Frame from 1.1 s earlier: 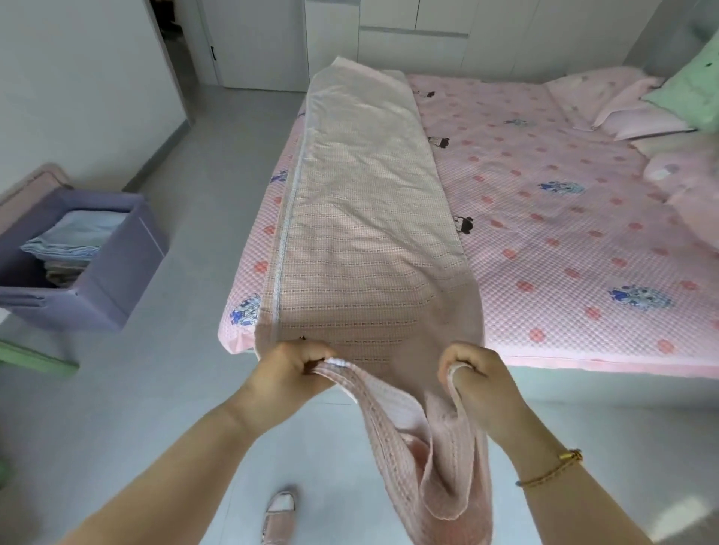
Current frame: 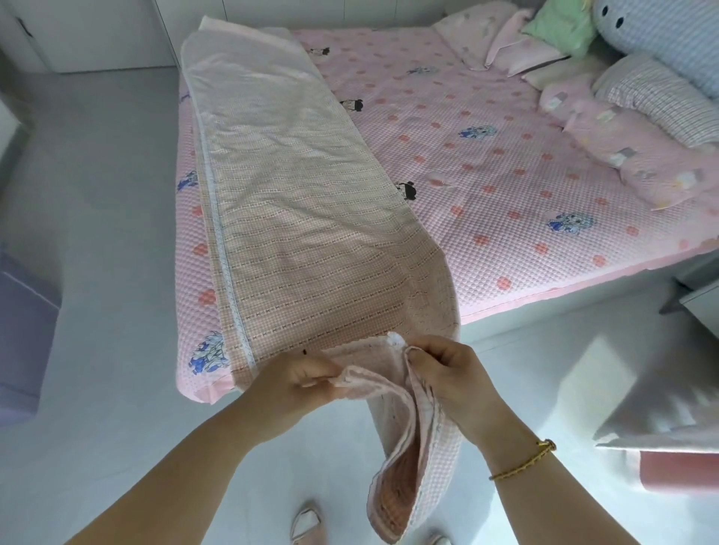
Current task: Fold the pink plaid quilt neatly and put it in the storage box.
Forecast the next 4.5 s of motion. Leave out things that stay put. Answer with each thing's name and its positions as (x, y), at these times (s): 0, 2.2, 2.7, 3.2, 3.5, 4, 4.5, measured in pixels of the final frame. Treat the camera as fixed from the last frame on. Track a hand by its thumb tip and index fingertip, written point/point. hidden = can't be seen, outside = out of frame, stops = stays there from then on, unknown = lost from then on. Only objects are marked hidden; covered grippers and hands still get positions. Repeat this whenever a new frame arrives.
pink plaid quilt: (326, 242) (371, 318) (383, 335) (398, 359) (392, 340) (346, 273) (307, 210)
right hand: (404, 352)/(395, 362) (622, 441)/(608, 416) unknown

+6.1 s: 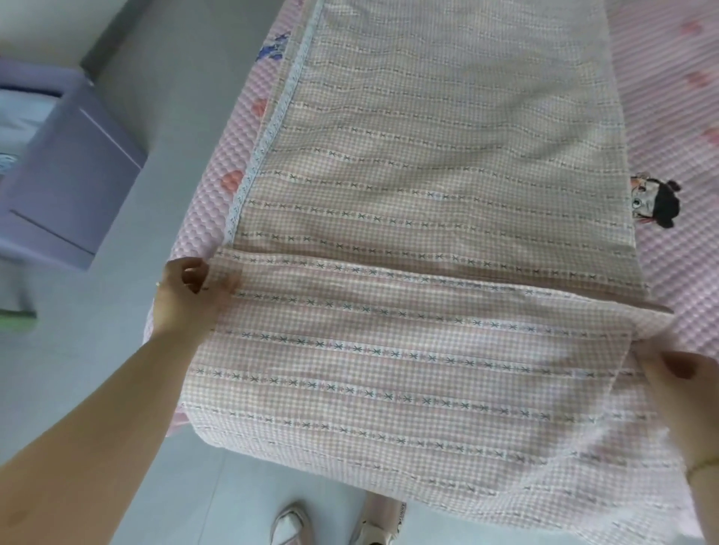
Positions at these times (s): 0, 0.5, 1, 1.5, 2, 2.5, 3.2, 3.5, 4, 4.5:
pink plaid quilt: (438, 214) (431, 244) (434, 265) (482, 35) (448, 30) (416, 64) (428, 73) (440, 78) (472, 123) (474, 131)
left hand: (233, 269)/(204, 256) (242, 431)/(236, 419) (172, 478)/(186, 479) (125, 195)/(134, 225) (237, 103)/(219, 120) (342, 130)/(341, 124) (331, 133)/(334, 121) (391, 154)/(412, 137) (483, 173)/(510, 164) (485, 172)/(508, 165)
right hand: (635, 337)/(629, 364) (591, 529)/(585, 505) outside outside (632, 148)/(645, 152) (420, 191)/(466, 218) (349, 219)/(377, 231) (377, 233)/(405, 258) (568, 255)/(614, 287) (478, 254)/(523, 284)

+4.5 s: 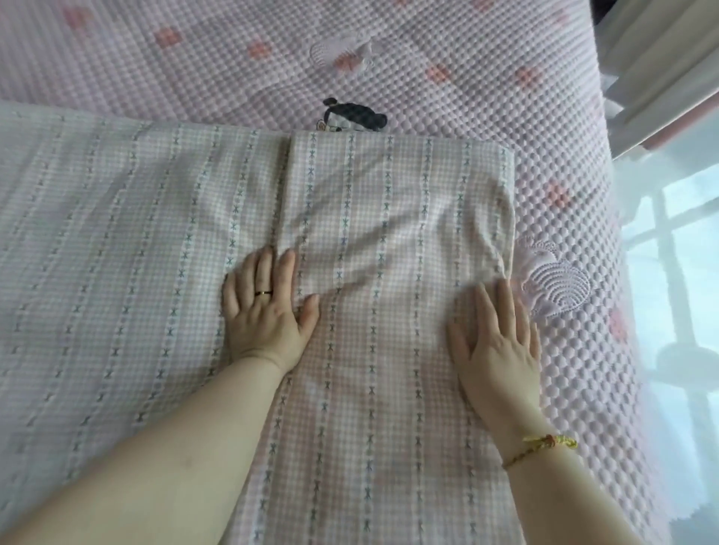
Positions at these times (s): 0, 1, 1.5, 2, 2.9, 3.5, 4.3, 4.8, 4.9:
pink plaid quilt: (247, 303) outside outside outside outside outside outside outside outside
left hand: (313, 291)/(285, 255) (441, 393)/(477, 305) outside outside outside outside (155, 288)/(186, 209) outside outside
right hand: (451, 314)/(481, 268) outside outside outside/(25, 475) (120, 527)/outside outside (53, 522)/(97, 418) outside outside

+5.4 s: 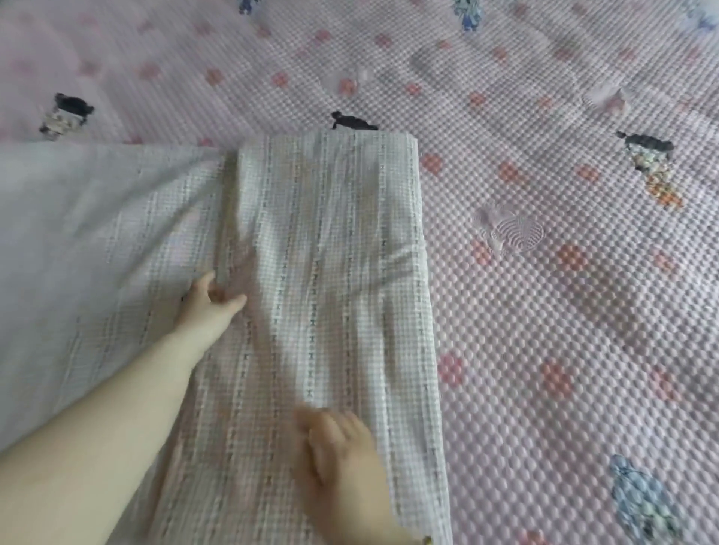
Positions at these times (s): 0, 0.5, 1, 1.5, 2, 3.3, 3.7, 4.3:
pink plaid quilt: (264, 337) (245, 344) (239, 320) (349, 328) (398, 343) (160, 354) (134, 343) (165, 339)
left hand: (245, 298)/(215, 276) (208, 350)/(197, 358) (269, 341)/(236, 300) (416, 378)/(375, 324) (575, 300)/(538, 247) (186, 245)/(159, 168) (115, 347)/(94, 328) (146, 318)/(164, 322)
right hand: (297, 438)/(291, 398) (372, 386)/(415, 371) (391, 327)/(409, 332) (574, 335)/(567, 324) (568, 426)/(572, 390) (115, 524)/(98, 464) (182, 416)/(211, 378) (325, 384)/(330, 381)

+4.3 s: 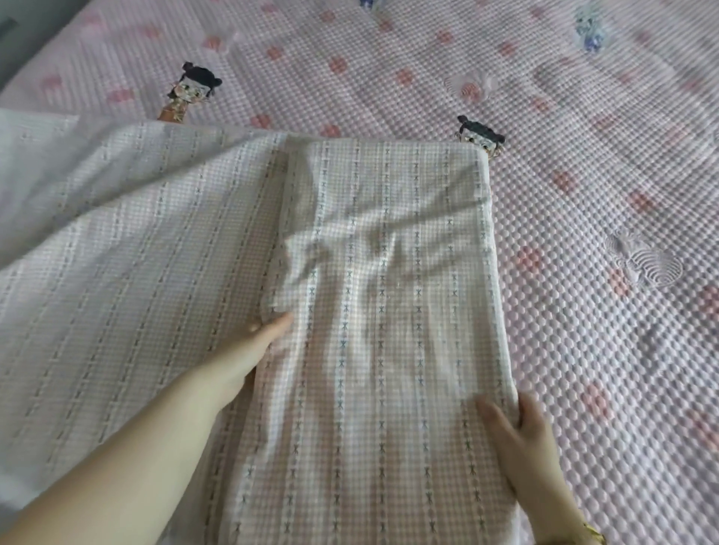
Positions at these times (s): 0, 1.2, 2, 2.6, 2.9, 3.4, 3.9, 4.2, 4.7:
pink plaid quilt: (309, 326) (348, 329) (219, 260) (195, 258) (188, 244) (210, 252) (239, 273) (289, 280) (399, 340)
left hand: (301, 303)/(291, 307) (443, 340)/(426, 302) (5, 255)/(3, 278) outside/(0, 194) (31, 137)/(16, 140) (186, 180)/(190, 147) (63, 176)/(59, 138) (252, 295)/(287, 283) (377, 230)/(372, 180)
right hand: (473, 397)/(480, 395) (543, 393)/(560, 397) (202, 291)/(234, 256) (216, 297)/(249, 275) (203, 282)/(245, 269) (210, 283)/(249, 270) (221, 300)/(247, 273) (302, 267)/(312, 245) (576, 426)/(601, 419)

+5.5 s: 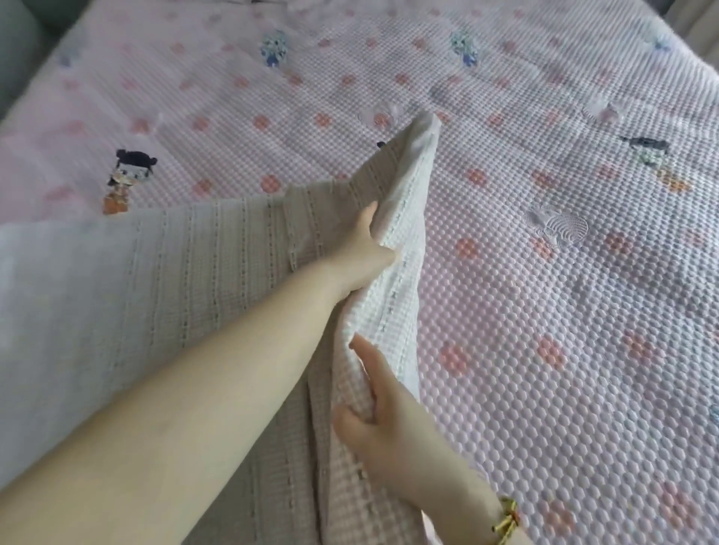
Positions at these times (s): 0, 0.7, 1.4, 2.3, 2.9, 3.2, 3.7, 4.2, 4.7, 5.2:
pink plaid quilt: (320, 360) (151, 377) (115, 364) (109, 349) (135, 355) (106, 379) (96, 405) (124, 405) (97, 429) outside
left hand: (395, 253)/(374, 199) (64, 351)/(68, 348) outside (55, 414)/(85, 376) (76, 506)/(104, 456) outside/(54, 521) outside outside outside outside
right hand: (329, 402)/(335, 325) (29, 462)/(30, 445) (88, 363)/(113, 344) (22, 311)/(23, 260) (146, 250)/(141, 256) (81, 338)/(96, 364) (46, 506)/(38, 522) outside/(103, 540) outside (168, 298)/(127, 319)

